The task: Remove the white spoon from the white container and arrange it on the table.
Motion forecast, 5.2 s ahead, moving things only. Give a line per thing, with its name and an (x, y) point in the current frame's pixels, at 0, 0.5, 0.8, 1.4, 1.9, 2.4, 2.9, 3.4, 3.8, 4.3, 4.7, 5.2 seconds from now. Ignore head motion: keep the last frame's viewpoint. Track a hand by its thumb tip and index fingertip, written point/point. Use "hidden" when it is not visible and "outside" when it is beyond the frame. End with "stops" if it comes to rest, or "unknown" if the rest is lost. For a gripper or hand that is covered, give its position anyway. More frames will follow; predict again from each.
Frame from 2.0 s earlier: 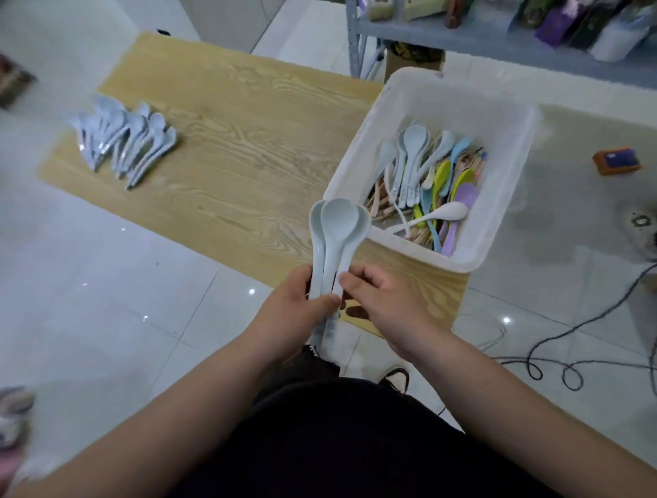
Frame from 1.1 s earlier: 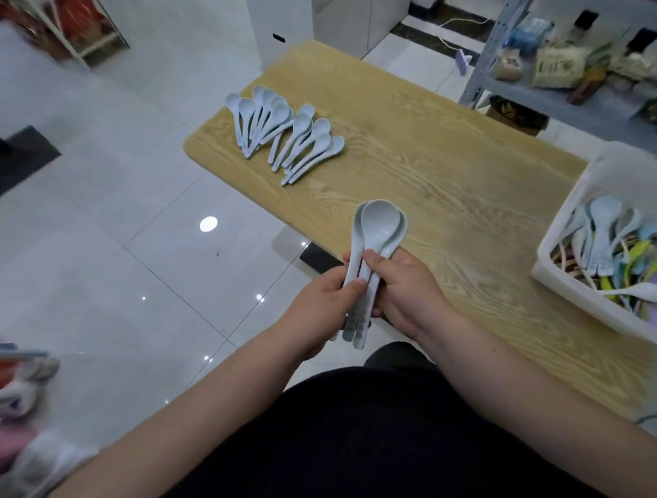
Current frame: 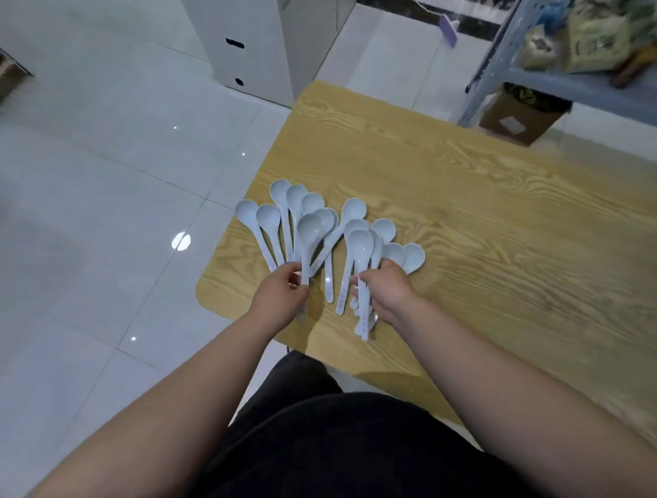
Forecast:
pale blue ceramic spoon: (307, 249) (312, 235) (312, 238) (312, 241) (312, 241) hidden hidden hidden hidden hidden hidden hidden
pair of pale blue ceramic spoons: (363, 272) (343, 248) (338, 252) stops
left hand: (306, 285)/(310, 269) (297, 266)/(303, 231) (299, 263)/(308, 234) (415, 391)/(435, 376) outside outside outside outside outside outside outside outside
right hand: (361, 279)/(355, 267) (346, 243)/(351, 234) (342, 247)/(355, 233) (455, 423)/(456, 400) outside outside outside outside outside outside outside outside

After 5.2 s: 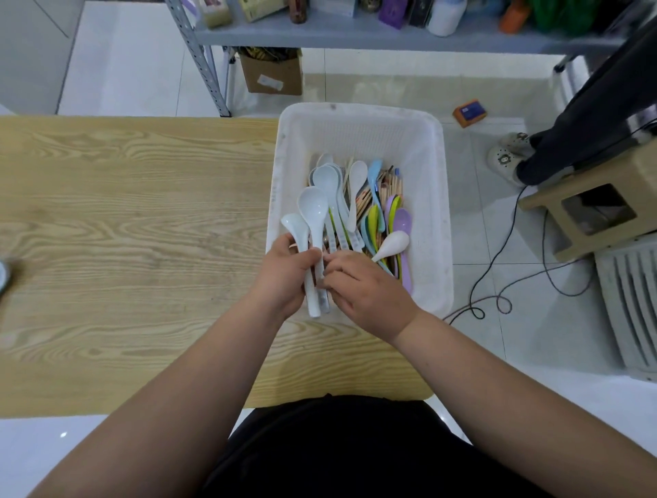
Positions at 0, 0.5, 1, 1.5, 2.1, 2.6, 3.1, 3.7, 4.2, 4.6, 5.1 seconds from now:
pale blue ceramic spoon: (305, 257) (277, 260) (279, 261) (273, 342) outside outside outside outside stops
pale blue ceramic spoon: (316, 234) (289, 235) (293, 237) (278, 313) (79, 470) outside outside outside outside stops
pale blue ceramic spoon: (332, 197) (332, 199) (337, 211) (303, 310) (75, 471) outside outside outside outside stops
left hand: (316, 254)/(315, 240) (284, 259)/(279, 239) (284, 268)/(278, 241) (291, 358)/(274, 317) outside/(62, 491) outside outside outside outside outside outside
right hand: (333, 282)/(326, 281) (344, 245)/(354, 235) (356, 258)/(357, 261) (316, 387)/(324, 357) outside outside outside outside outside outside outside

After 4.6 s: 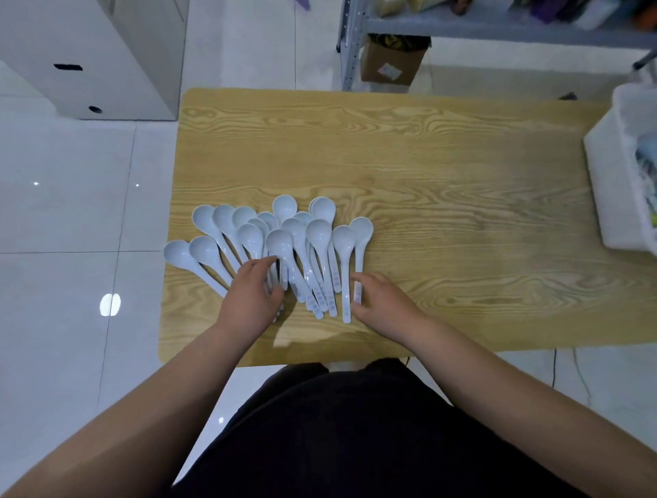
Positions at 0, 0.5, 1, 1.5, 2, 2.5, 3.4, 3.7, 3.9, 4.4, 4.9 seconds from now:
pale blue ceramic spoon: (604, 171) (604, 171) (604, 171) (604, 171) (604, 171) (604, 171) (616, 190) (652, 197) outside outside outside
bunch of pale blue ceramic spoons: (630, 169) (630, 169) (630, 169) (630, 169) (630, 169) (630, 169) (639, 180) outside outside outside outside
left hand: (277, 283)/(274, 257) (487, 375)/(494, 364) outside outside outside (636, 188)/(620, 177) (633, 205)/(623, 201) outside outside outside outside
right hand: (351, 303)/(352, 272) (538, 387)/(539, 376) outside outside outside outside/(654, 195) outside outside outside outside outside

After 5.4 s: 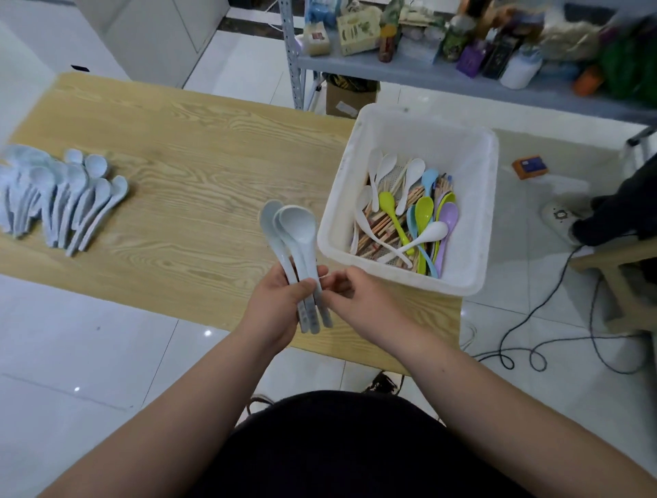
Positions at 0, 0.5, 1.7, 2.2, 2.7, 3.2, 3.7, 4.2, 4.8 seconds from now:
pale blue ceramic spoon: (284, 257) (148, 285) outside (8, 181) (11, 185) (7, 194) (7, 194) (7, 194) hidden
bunch of pale blue ceramic spoons: (306, 257) (180, 286) (76, 194) (80, 192) (92, 197) stops
left hand: (309, 285)/(316, 266) (170, 315)/(185, 292) outside/(13, 197) (5, 200)/(17, 176) (8, 207)/(23, 184) (9, 214)/(21, 191) outside/(3, 192) (31, 271)/(42, 260) (187, 292)/(209, 284)
right hand: (316, 287)/(323, 283) (157, 282)/(160, 283) (65, 191)/(69, 190) (84, 195)/(83, 194) (86, 205)/(106, 193) (79, 215)/(106, 200) (40, 216)/(41, 205) (54, 296)/(51, 282) (222, 296)/(218, 285)

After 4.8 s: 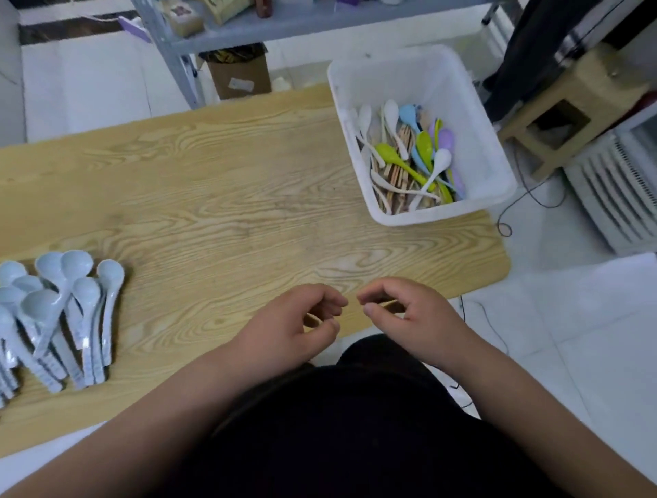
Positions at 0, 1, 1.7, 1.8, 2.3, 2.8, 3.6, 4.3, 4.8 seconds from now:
white plastic spoon: (398, 188) (398, 188) (425, 172) (421, 164) (434, 198) (387, 208) (391, 209) (393, 231) (252, 273)
white plastic spoon: (433, 176) (433, 176) (454, 163) (455, 154) (474, 144) (388, 198) (396, 200) (401, 225) (248, 266)
white plastic spoon: hidden (398, 148) (398, 148) (398, 148) (398, 148) (398, 148) (404, 149) (404, 222) (261, 268)
left hand: (333, 323)/(344, 304) (420, 193)/(407, 176) (396, 164)/(410, 154) (391, 156)/(399, 146) (407, 145)/(417, 158) (367, 184)/(365, 166) (369, 161)/(364, 171) (365, 185)/(366, 185) (260, 283)/(263, 277)
right hand: (365, 307)/(355, 299) (454, 176)/(431, 167) (468, 161)/(458, 160) (462, 156)/(460, 154) (462, 164)/(465, 154) (418, 177)/(404, 180) (430, 165)/(409, 156) (418, 235)/(405, 233) (259, 283)/(264, 295)

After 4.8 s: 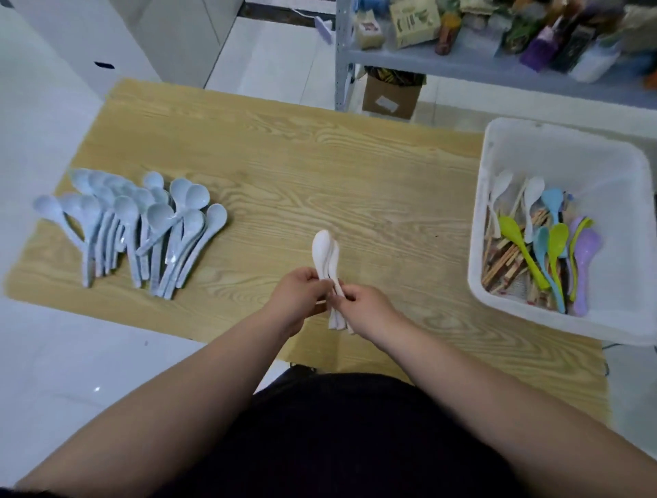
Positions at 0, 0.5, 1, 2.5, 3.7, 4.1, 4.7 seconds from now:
white plastic spoon: (325, 277) (261, 243) (262, 236) stops
white plastic spoon: (326, 269) (276, 237) stops
white plastic spoon: (336, 277) (284, 245) (288, 252) stops
pair of white plastic spoons: (497, 195) (497, 195) (497, 195) (497, 195) (580, 246) (579, 299) (357, 299)
white plastic spoon: (531, 202) (531, 202) (531, 202) (531, 202) (579, 268) (567, 309) (368, 306)
left hand: (328, 290)/(332, 286) (268, 259)/(264, 256) (277, 267)/(275, 239) (499, 222)/(492, 224) (564, 295)/(562, 286) (570, 356)/(564, 339) (349, 323)/(348, 330)
right hand: (328, 289)/(326, 303) (287, 267)/(289, 260) (295, 273)/(301, 253) (538, 215)/(528, 212) (591, 300)/(591, 283) (579, 344)/(576, 336) (351, 320)/(350, 312)

